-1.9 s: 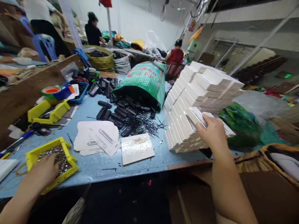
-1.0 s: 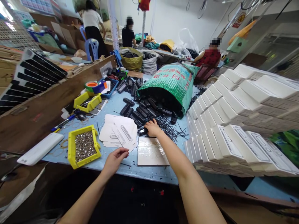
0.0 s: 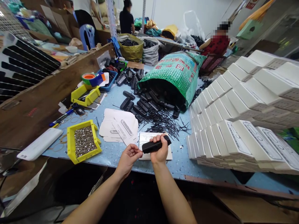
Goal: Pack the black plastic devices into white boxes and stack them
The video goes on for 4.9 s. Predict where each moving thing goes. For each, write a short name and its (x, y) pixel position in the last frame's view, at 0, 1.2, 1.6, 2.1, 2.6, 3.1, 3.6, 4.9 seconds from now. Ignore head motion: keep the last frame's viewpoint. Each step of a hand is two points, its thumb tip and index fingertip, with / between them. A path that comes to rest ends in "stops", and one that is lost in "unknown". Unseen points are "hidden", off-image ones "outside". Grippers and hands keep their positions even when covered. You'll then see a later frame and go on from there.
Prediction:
white cardboard box: (125, 128) (124, 164) (131, 162) (130, 167) (121, 146) (114, 150) (130, 153) (131, 150)
black plastic device: (156, 145) (159, 144) (159, 144) (159, 144) (158, 147) (112, 152) hidden hidden
left hand: (143, 152)/(137, 149) (134, 169)/(138, 154) (134, 168)/(136, 147) (142, 166)/(136, 137) (114, 142)/(117, 139) (119, 155)/(110, 143) (133, 159)/(129, 139) (137, 151)/(127, 134)
right hand: (162, 136)/(161, 138) (132, 160)/(132, 146) (143, 157)/(143, 157) (140, 156)/(134, 148) (154, 146)/(161, 137) (123, 151)/(122, 150) (135, 147)/(135, 146) (124, 166)/(133, 142)

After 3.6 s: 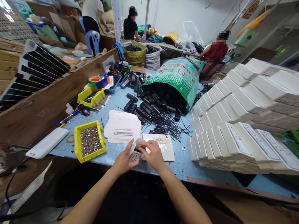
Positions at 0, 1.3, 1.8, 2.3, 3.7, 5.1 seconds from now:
white cardboard box: (135, 153) (136, 150) (254, 132) (261, 135) (263, 141) (263, 141)
white cardboard box: (123, 129) (123, 129) (123, 129) (123, 129) (123, 129) (134, 166)
left hand: (137, 159)/(134, 140) (142, 151)/(132, 134) (95, 137)/(96, 136) (97, 139)/(96, 141) (147, 151)/(141, 149) (140, 167)/(144, 153)
right hand: (141, 147)/(140, 146) (129, 166)/(138, 142) (245, 136)/(263, 127) (239, 132)/(254, 123) (159, 136)/(161, 136) (148, 148)/(143, 142)

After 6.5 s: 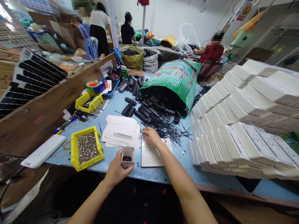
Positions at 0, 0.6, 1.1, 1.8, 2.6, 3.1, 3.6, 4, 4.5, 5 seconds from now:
white cardboard box: (127, 157) (135, 154) (137, 159) (134, 157) (279, 146) stops
white cardboard box: (122, 132) (122, 132) (122, 132) (122, 132) (122, 132) (122, 132) (122, 132) (122, 132) (122, 132) (132, 142)
black plastic device: hidden hidden hidden hidden hidden (141, 116) (154, 146) (156, 150) (167, 153) (160, 151)
thin black plastic stick: (142, 135) (150, 139) hidden hidden hidden hidden hidden hidden hidden hidden
small metal pin: hidden hidden hidden hidden hidden hidden (137, 152) (143, 157) hidden hidden
left hand: (132, 162)/(126, 148) (136, 161)/(133, 142) (140, 164)/(134, 142) (140, 161)/(132, 141) (93, 146)/(92, 150) (101, 153)/(100, 151) (136, 154)/(136, 151) (143, 158)/(137, 155) (135, 152)/(135, 142) (133, 150)/(135, 148)
right hand: (141, 135)/(140, 137) (150, 134)/(152, 131) (139, 155)/(133, 151) (138, 157)/(134, 149) outside (142, 120)/(143, 116) (153, 138)/(152, 137) (163, 140)/(163, 141) (160, 148)/(162, 148) (153, 149)/(153, 141)

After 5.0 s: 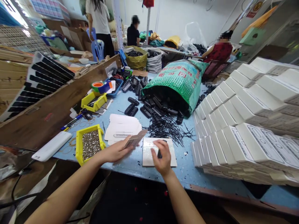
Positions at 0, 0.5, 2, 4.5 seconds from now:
white cardboard box: (133, 141) (130, 164) (130, 151) outside
black plastic device: (160, 150) (162, 150) (147, 147) hidden
left hand: (133, 149)/(136, 147) (136, 170)/(136, 148) (125, 155)/(123, 148) (136, 144)/(131, 133)
right hand: (153, 148)/(153, 141) (143, 158)/(143, 159) (137, 157)/(145, 142) outside

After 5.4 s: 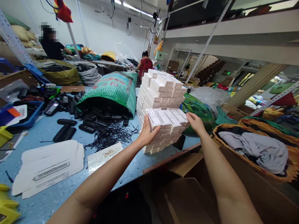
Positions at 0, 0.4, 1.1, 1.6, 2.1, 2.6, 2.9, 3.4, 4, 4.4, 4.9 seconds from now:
white cardboard box: (49, 166) (49, 166) (49, 166) (49, 166) (49, 166) (49, 166) (49, 166) (49, 166) (51, 166) (65, 169) (65, 192)
black plastic device: hidden hidden hidden hidden (81, 129) (78, 158) (95, 160) (98, 160) (101, 160) (96, 160) (97, 156)
small metal pin: hidden hidden hidden hidden hidden (35, 192) (78, 175) (85, 176) hidden hidden hidden
left hand: (160, 127)/(148, 114) (162, 129)/(150, 115) (161, 131)/(149, 115) (113, 162)/(115, 149) outside (23, 197)/(30, 196) (76, 179)/(76, 178) (85, 176)/(78, 181) (57, 185)/(60, 168) (65, 176)/(72, 173) (74, 199)/(78, 176)
right hand: (186, 114)/(186, 114) (188, 116)/(185, 117) (192, 116)/(188, 118) (152, 147)/(149, 145) (81, 134)/(85, 127) (81, 156)/(84, 148) (94, 152)/(97, 151) (102, 149)/(104, 149) (97, 160)/(101, 158) (88, 162)/(88, 154) (81, 174)/(82, 175)

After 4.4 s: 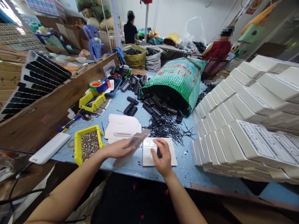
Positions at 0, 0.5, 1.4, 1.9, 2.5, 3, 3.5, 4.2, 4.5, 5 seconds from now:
white cardboard box: (135, 142) (136, 164) (127, 149) (137, 158) (140, 154) (138, 156) (178, 160) outside stops
black plastic device: (160, 150) (161, 147) (161, 152) (137, 158) hidden hidden hidden hidden hidden hidden
black plastic device: hidden hidden hidden hidden hidden hidden hidden hidden (158, 118) (163, 121)
thin black plastic stick: hidden hidden hidden (170, 135) (146, 150) hidden hidden hidden hidden hidden
left hand: (134, 147)/(136, 147) (138, 171)/(141, 153) (123, 145)/(125, 141) (140, 165)/(135, 149) (142, 161)/(137, 143) (142, 160)/(133, 139) (115, 147)/(110, 135) (94, 144)/(94, 148) (95, 146)/(95, 147) (104, 144)/(102, 143)
right hand: (152, 148)/(153, 139) (149, 157)/(146, 156) (158, 154)/(162, 146) (166, 142)/(164, 141) (150, 150)/(148, 144) (138, 153)/(135, 149) (173, 173)/(183, 150) (158, 122)/(156, 120) (157, 124)/(159, 119) (160, 122)/(162, 119)

